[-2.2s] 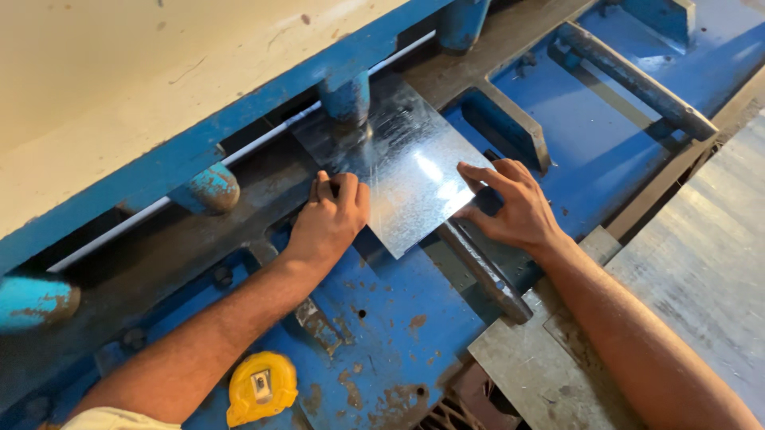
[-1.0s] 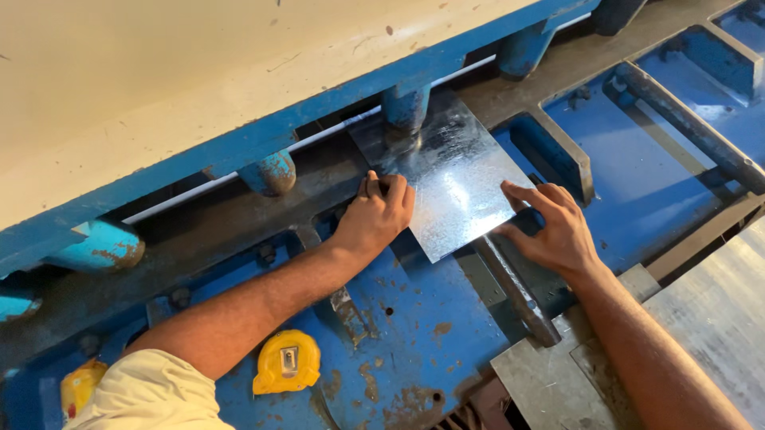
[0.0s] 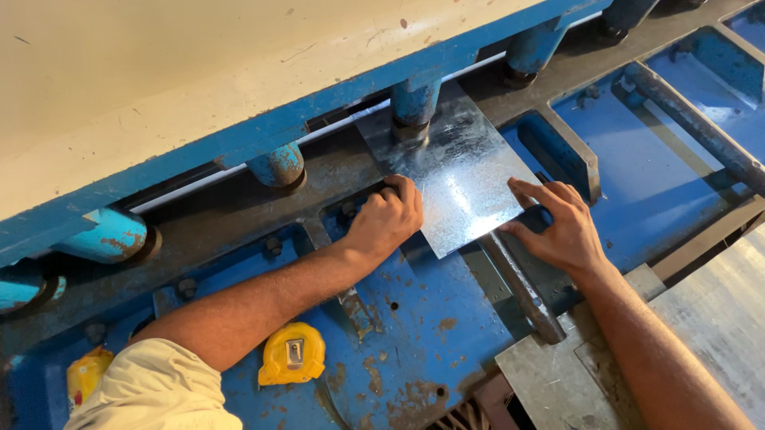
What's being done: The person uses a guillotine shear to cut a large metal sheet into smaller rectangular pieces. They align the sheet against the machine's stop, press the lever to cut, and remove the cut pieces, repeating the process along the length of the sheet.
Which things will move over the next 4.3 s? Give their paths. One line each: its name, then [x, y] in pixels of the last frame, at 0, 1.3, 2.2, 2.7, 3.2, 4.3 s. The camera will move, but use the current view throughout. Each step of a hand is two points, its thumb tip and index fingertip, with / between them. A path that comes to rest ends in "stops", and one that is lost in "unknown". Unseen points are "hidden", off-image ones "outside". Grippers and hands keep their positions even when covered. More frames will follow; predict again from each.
medium galvanized metal strip: hidden hidden outside outside outside [580, 346]
left hand: [392, 189]/[393, 182] [399, 196]/[397, 177] [420, 224]/[424, 226] [417, 216]/[415, 217] outside [437, 319]/[474, 302]
right hand: [500, 229]/[512, 180] [509, 226]/[515, 195] outside outside outside outside

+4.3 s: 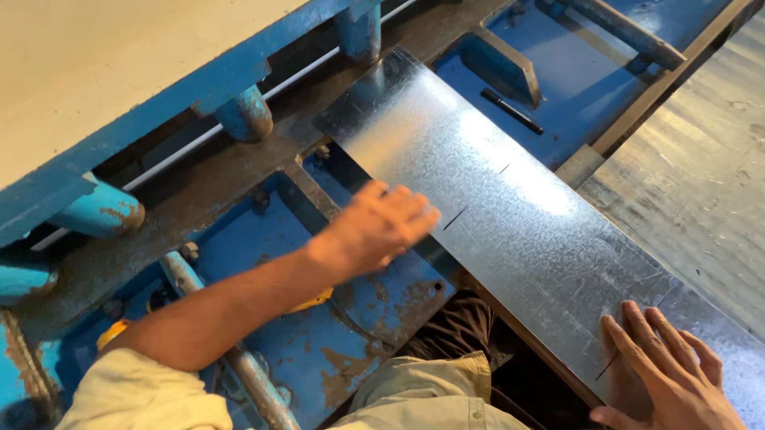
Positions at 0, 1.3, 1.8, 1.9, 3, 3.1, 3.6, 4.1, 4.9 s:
medium galvanized metal strip: [538, 233] [477, 202] [456, 181] [456, 180] [461, 178] [459, 178] [460, 172] [463, 171] [465, 166]
left hand: [406, 237]/[433, 212] [376, 165]/[379, 163] [348, 137]/[351, 112] [346, 137]/[348, 107] [347, 137]/[347, 108] [347, 138]/[347, 107] [348, 138]/[349, 106] [348, 137]/[358, 105] [347, 137]/[355, 105]
right hand: [591, 411]/[615, 319] [615, 349]/[603, 325] [555, 319]/[545, 239] [549, 318]/[541, 233] [552, 293]/[550, 223] [552, 293]/[548, 223] [570, 284]/[560, 224] [586, 288]/[565, 226] [573, 268]/[569, 216]

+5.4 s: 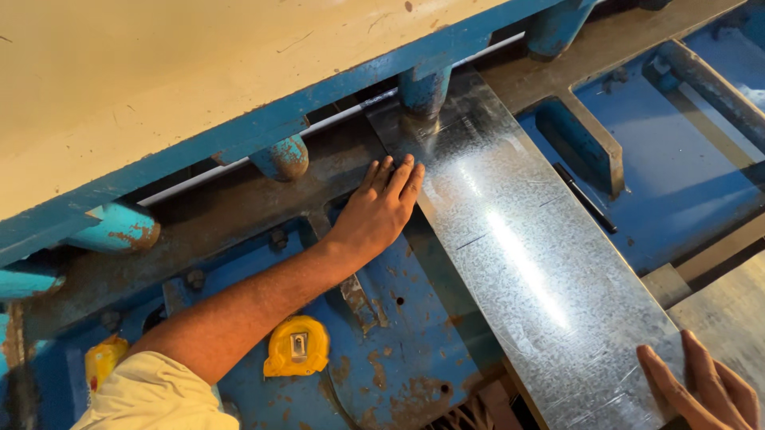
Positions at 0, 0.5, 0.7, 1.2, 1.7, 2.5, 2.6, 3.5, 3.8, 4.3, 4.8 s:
medium galvanized metal strip: [526, 257] [526, 258] [523, 260] [524, 259] [517, 258] [523, 249] [522, 249] [518, 253] [520, 256] [494, 212] [466, 169]
left hand: [400, 198]/[416, 165] [397, 197]/[415, 163] [397, 197]/[412, 164] [399, 196]/[417, 164] [397, 196]/[417, 162] [408, 208]/[420, 181] [406, 207]/[419, 182] [405, 207]/[417, 185] [408, 210]/[418, 187] [412, 201]/[424, 176] [422, 219]/[408, 172]
right hand: [663, 379]/[643, 347] [648, 381]/[639, 354] [655, 390]/[640, 358] [630, 426]/[637, 358] outside/[631, 355] [620, 395]/[643, 346] [623, 399]/[643, 348] [604, 413]/[641, 345] [609, 421]/[639, 348] [576, 332]/[584, 262] [526, 248]/[523, 183]

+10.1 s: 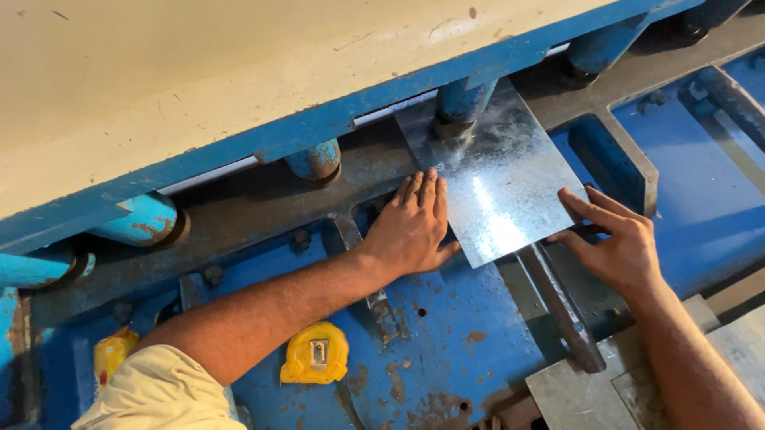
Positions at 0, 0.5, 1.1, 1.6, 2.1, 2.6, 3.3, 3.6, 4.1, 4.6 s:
left hand: [456, 245]/[438, 179] [454, 247]/[437, 180] [436, 222]/[440, 178] [438, 230]/[452, 208] [441, 228]/[446, 207] [442, 239]/[449, 210] [459, 225]/[457, 216] [540, 330]/[541, 324] [602, 376]/[617, 377] [620, 346]/[622, 343]
right hand: [555, 237]/[563, 192] [554, 239]/[566, 194] [550, 241]/[553, 205] [516, 150]/[548, 130] outside outside outside outside outside outside

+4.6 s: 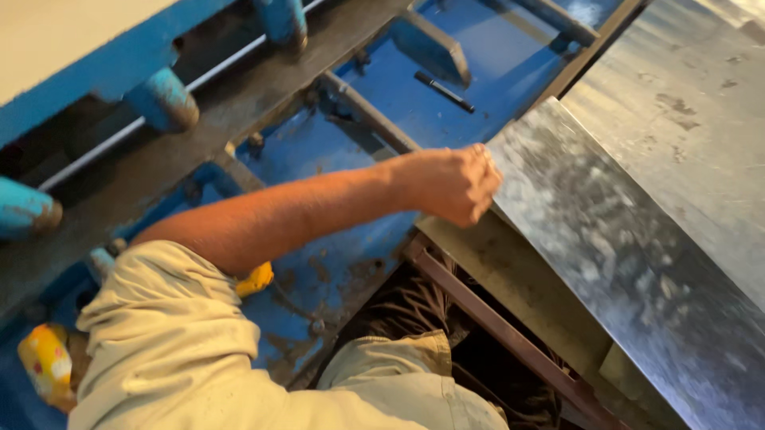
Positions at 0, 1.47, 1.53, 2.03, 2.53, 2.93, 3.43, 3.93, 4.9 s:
long galvanized metal strip: [633, 275] [566, 261] [601, 291] outside outside [652, 313] [498, 231] [497, 233] [512, 224]
left hand: [477, 175]/[476, 171] [412, 223]/[441, 199] [445, 250]/[472, 231] [525, 317]/[548, 302] unknown
right hand: [627, 405]/[669, 383] [569, 372]/[608, 363] [569, 378]/[615, 366] [584, 375]/[594, 358] outside [660, 401]/[701, 380] [545, 364]/[580, 349] [653, 399]/[667, 390] [456, 262]/[483, 245]

